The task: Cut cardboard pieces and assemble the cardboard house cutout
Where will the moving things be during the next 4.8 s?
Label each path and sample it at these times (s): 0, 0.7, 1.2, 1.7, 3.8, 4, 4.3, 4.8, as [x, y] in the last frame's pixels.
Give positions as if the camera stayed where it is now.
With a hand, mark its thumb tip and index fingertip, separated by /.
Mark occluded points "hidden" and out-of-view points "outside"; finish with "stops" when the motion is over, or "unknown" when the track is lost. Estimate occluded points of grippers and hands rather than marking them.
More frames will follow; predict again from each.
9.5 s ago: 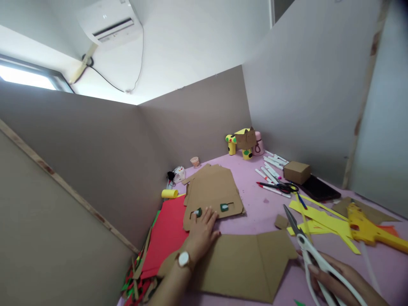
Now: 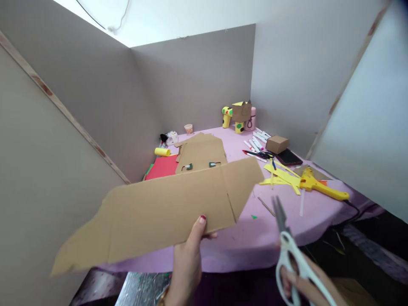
white-handled scissors: [290, 251] [291, 216] [298, 249] [289, 293] hidden hidden [278, 279] [274, 277]
long brown cardboard sheet: [169, 212] [257, 192] [233, 204] [245, 218] [247, 213] stops
left hand: [203, 217]/[201, 212] [222, 214]/[230, 207] [229, 246]/[226, 236] [235, 255]/[234, 243] [233, 246]/[232, 236] stops
right hand: [286, 258]/[276, 250] [270, 222]/[269, 211] [302, 275]/[285, 245] outside/[281, 290] unknown

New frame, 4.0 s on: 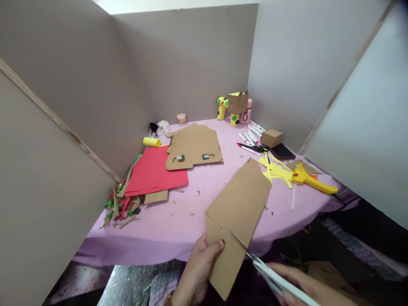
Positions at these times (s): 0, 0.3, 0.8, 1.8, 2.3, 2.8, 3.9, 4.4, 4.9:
white-handled scissors: hidden [270, 273] [265, 271] hidden hidden [260, 272] hidden hidden [301, 229]
long brown cardboard sheet: [239, 207] [240, 207] [240, 206] [241, 207] [243, 208] [241, 208] [243, 204] [247, 204] [239, 210]
left hand: [226, 241]/[227, 231] [225, 243]/[226, 232] [225, 244]/[226, 233] [225, 245]/[225, 233] [229, 249]/[229, 235] [229, 248]/[230, 233] [175, 181]/[171, 177] [234, 199]/[226, 188] [231, 205]/[230, 194]

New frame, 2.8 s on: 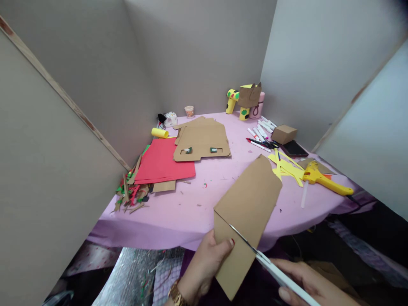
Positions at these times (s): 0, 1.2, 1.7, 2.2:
white-handled scissors: [268, 264] hidden hidden [312, 227]
left hand: [236, 240]/[236, 225] [184, 171]/[179, 168] [242, 193]/[234, 182] [241, 198]/[239, 188]

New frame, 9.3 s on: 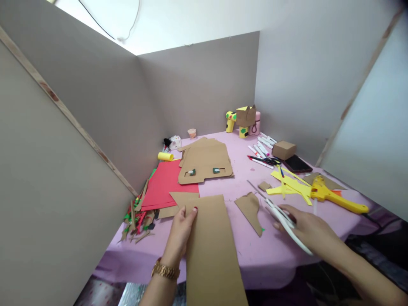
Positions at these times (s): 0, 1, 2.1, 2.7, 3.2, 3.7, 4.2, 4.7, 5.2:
white-handled scissors: [279, 214] [269, 194] stops
long brown cardboard sheet: [212, 251] [217, 255] [217, 255] [214, 264] [211, 272] [212, 271] [225, 269] [272, 276] [269, 266]
angular brown cardboard offcut: [186, 200] [186, 203] [235, 218] [171, 224] [169, 229] [161, 216] stops
green-backed cardboard offcut: [251, 211] [245, 208] [245, 209] [179, 230] [176, 229] hidden hidden hidden hidden
left hand: [200, 208]/[198, 207] [186, 216]/[191, 201] [231, 224]/[227, 209] [171, 227]/[167, 226] [165, 228]/[166, 228] [156, 210]/[154, 207] [199, 261]/[194, 257] [235, 283]/[242, 266] [246, 266]/[243, 248]
right hand: [276, 218]/[275, 207] [249, 217]/[246, 199] [246, 217]/[246, 209] [241, 240]/[241, 245] [240, 243]/[241, 251] [241, 243]/[241, 250] [255, 286]/[250, 301] [271, 261]/[254, 247] [270, 271]/[251, 252]

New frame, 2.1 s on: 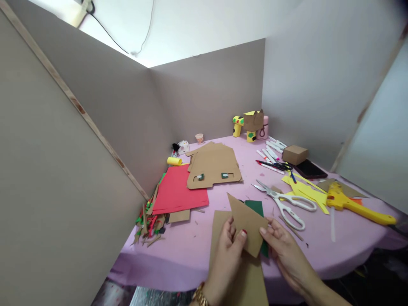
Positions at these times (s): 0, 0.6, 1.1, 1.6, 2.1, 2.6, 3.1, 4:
long brown cardboard sheet: [245, 272] [231, 272] [227, 280] [229, 279] [242, 278] [294, 288] [290, 277] [278, 249]
angular brown cardboard offcut: [247, 225] [183, 229] [180, 234] [173, 220] stops
green-backed cardboard offcut: [258, 217] [191, 236] [187, 234] hidden hidden hidden hidden hidden
left hand: [243, 231]/[238, 216] [184, 232]/[180, 231] [176, 233]/[177, 233] [168, 214]/[166, 211] [211, 269]/[206, 264] [251, 294]/[257, 276] [262, 277]/[257, 257] [247, 264]/[241, 248]
right hand: [259, 225]/[258, 216] [254, 249]/[254, 254] [254, 252]/[254, 260] [254, 252]/[254, 259] [271, 299]/outside [288, 273]/[268, 257] [288, 284]/[265, 262] [272, 239]/[264, 227]

